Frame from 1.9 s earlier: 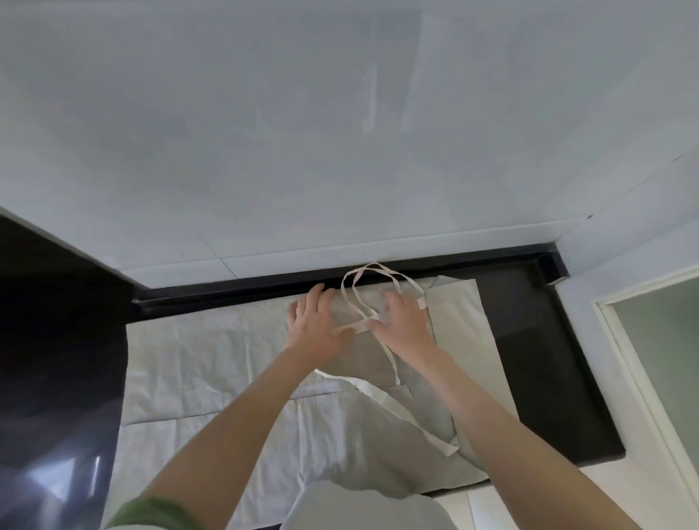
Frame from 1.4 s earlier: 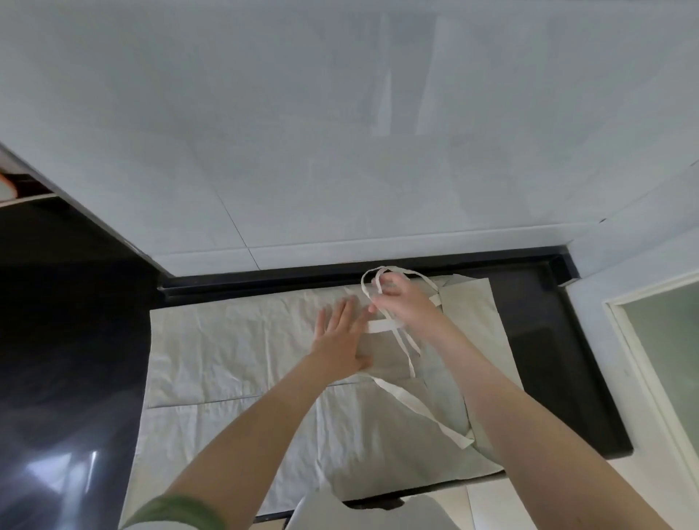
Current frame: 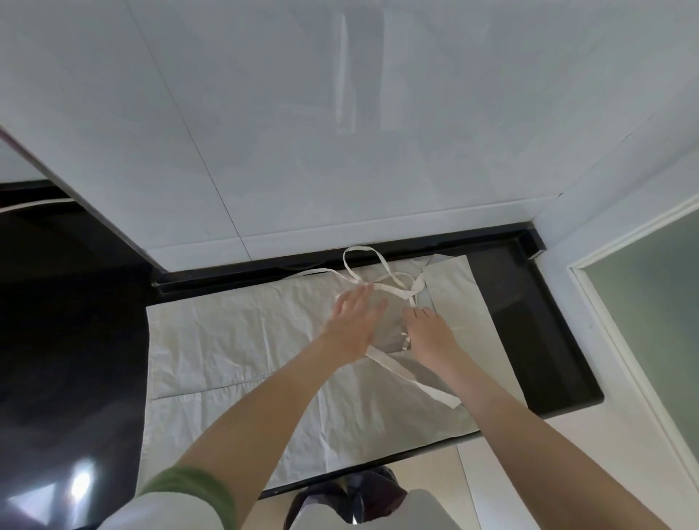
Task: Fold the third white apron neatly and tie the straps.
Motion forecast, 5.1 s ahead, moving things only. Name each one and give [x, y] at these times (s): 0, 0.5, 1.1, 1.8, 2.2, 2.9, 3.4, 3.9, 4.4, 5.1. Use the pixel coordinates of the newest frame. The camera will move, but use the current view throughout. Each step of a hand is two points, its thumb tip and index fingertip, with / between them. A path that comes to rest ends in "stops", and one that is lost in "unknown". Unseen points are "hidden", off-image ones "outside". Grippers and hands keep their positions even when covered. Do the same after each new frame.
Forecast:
white apron with cutlery print: [319, 369] [316, 368] [318, 365] [318, 362] [319, 362] [324, 371] [331, 373] [332, 338] [326, 360] [320, 363]
left hand: [364, 330]/[382, 290] [376, 370]/[380, 317] [374, 369]/[380, 312] [424, 359]/[420, 292] [416, 372]/[414, 301] [339, 300]/[311, 269] [299, 285]/[303, 279] [299, 296]/[330, 273] [339, 333]/[336, 323] [385, 320]/[398, 296]
right hand: [417, 331]/[404, 315] [424, 351]/[426, 349] [528, 314]/[539, 316] [508, 324]/[508, 318] [559, 318]/[569, 289] [388, 276]/[388, 251] [395, 284]/[404, 281] [426, 290]/[398, 258] [409, 374]/[409, 371] [487, 306]/[485, 323]

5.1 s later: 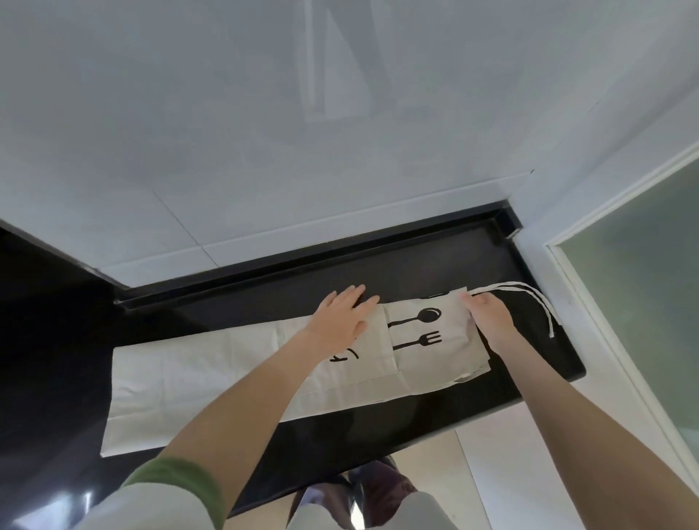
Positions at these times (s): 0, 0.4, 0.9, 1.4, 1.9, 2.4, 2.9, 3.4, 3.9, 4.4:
white apron with cutlery print: [300, 366] [302, 364] [287, 357] [284, 357] [280, 356] [283, 361] [280, 364] [283, 361] [337, 356] [347, 345]
left hand: [363, 316]/[375, 290] [383, 334]/[386, 302] [382, 318]/[387, 286] [425, 341]/[413, 325] [392, 269]/[388, 290] [390, 315]/[392, 308] [362, 358]/[361, 311] [367, 390]/[373, 334] [402, 361]/[403, 330] [284, 349]/[266, 320]
right hand: [465, 292]/[465, 309] [460, 305]/[473, 318] [452, 291]/[449, 254] [454, 276]/[455, 279] [451, 308]/[438, 308] [381, 382]/[375, 389] [414, 325]/[414, 315] [461, 329]/[465, 335] [389, 316]/[387, 296] [379, 313]/[386, 287]

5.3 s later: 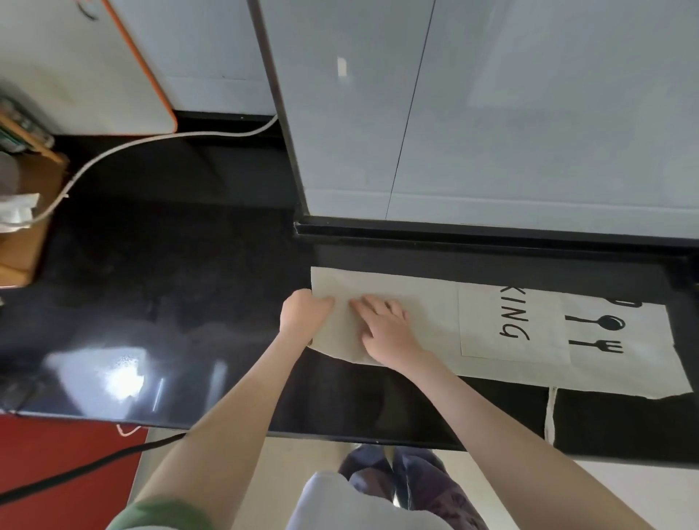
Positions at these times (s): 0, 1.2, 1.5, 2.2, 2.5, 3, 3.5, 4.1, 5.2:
white apron with cutlery print: [491, 333] [514, 332] [511, 332] [521, 336] [535, 338] [540, 339] [537, 338] [533, 337] [547, 333]
left hand: [326, 300]/[321, 308] [395, 321]/[393, 281] [396, 326]/[398, 290] [379, 296]/[378, 295] [418, 282]/[409, 276] [416, 301]/[416, 272] [437, 370]/[435, 334] [417, 314]/[408, 312] [478, 343]/[494, 307]
right hand: [365, 327]/[353, 298] [386, 320]/[404, 276] [394, 335]/[399, 295] [395, 315]/[401, 311] [414, 301]/[396, 321] [441, 326]/[444, 319] [449, 322]/[447, 309] [446, 341]/[455, 309] [485, 338]/[502, 315]

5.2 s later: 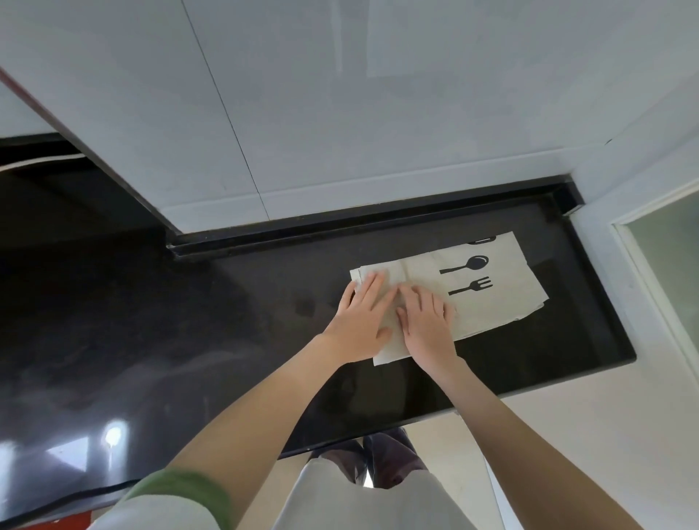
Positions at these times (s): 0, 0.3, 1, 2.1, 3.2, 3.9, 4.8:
white apron with cutlery print: [448, 293] [446, 295] [445, 292] [451, 300] [458, 303] [421, 293] [409, 310]
left hand: [387, 322]/[394, 282] [395, 325]/[391, 286] [379, 306]/[379, 274] [401, 305]/[391, 279] [422, 302]/[424, 269] [398, 329]/[385, 284] [370, 306]/[365, 312]
right hand: [396, 313]/[406, 287] [396, 319]/[406, 295] [376, 334]/[389, 307] [420, 313]/[417, 290] [438, 314]/[456, 296] [407, 363]/[407, 322] [440, 325]/[440, 319]

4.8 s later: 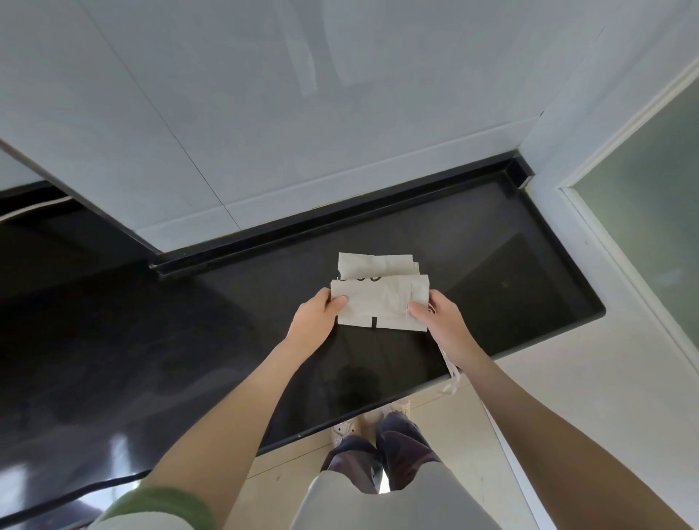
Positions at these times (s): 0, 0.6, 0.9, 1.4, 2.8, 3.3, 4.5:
white apron with cutlery print: [379, 294] [374, 301] [379, 298] [368, 304] [370, 322] [376, 314] [376, 307]
left hand: [341, 294]/[339, 302] [341, 294]/[315, 275] [351, 279]/[347, 276] [330, 294]/[338, 289] [335, 349]/[353, 311] [350, 341]/[352, 307] [361, 323]/[373, 293]
right hand: [409, 303]/[410, 298] [404, 304]/[423, 274] [397, 282]/[389, 245] [396, 300]/[377, 280] [377, 331]/[350, 317] [390, 357]/[373, 315] [373, 353]/[358, 329]

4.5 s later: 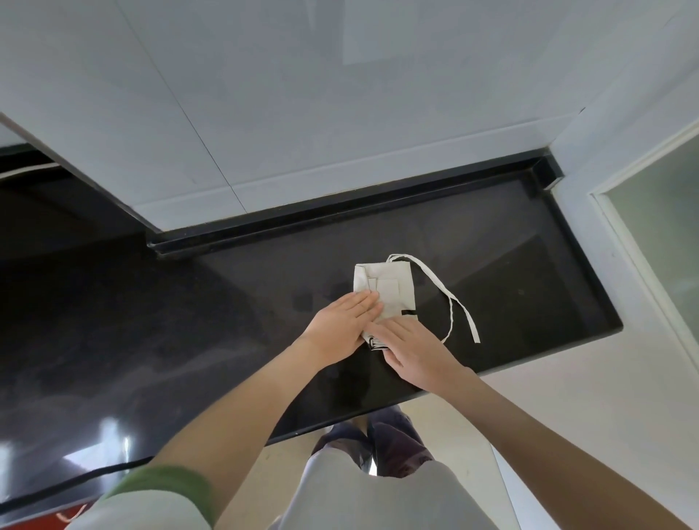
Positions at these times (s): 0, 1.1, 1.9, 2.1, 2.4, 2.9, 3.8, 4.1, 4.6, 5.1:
white apron with cutlery print: [386, 306] [382, 297] [392, 297] [392, 295] [394, 285] [394, 281] [395, 299] stops
left hand: [368, 321]/[383, 291] [372, 301]/[374, 270] [360, 298]/[361, 291] [362, 322]/[373, 315] [391, 351]/[377, 312] [364, 335]/[381, 313] [390, 317]/[378, 315] [376, 285]/[378, 301] [389, 276]/[379, 278] [369, 280]/[367, 291]
right hand: [378, 354]/[366, 329] [408, 321]/[392, 333] [415, 315]/[413, 311] [418, 314]/[411, 314] [411, 312]/[413, 307] [411, 305]/[405, 299] [402, 305]/[399, 307] [407, 288]/[407, 300] [410, 277]/[410, 280] [413, 277]/[416, 284]

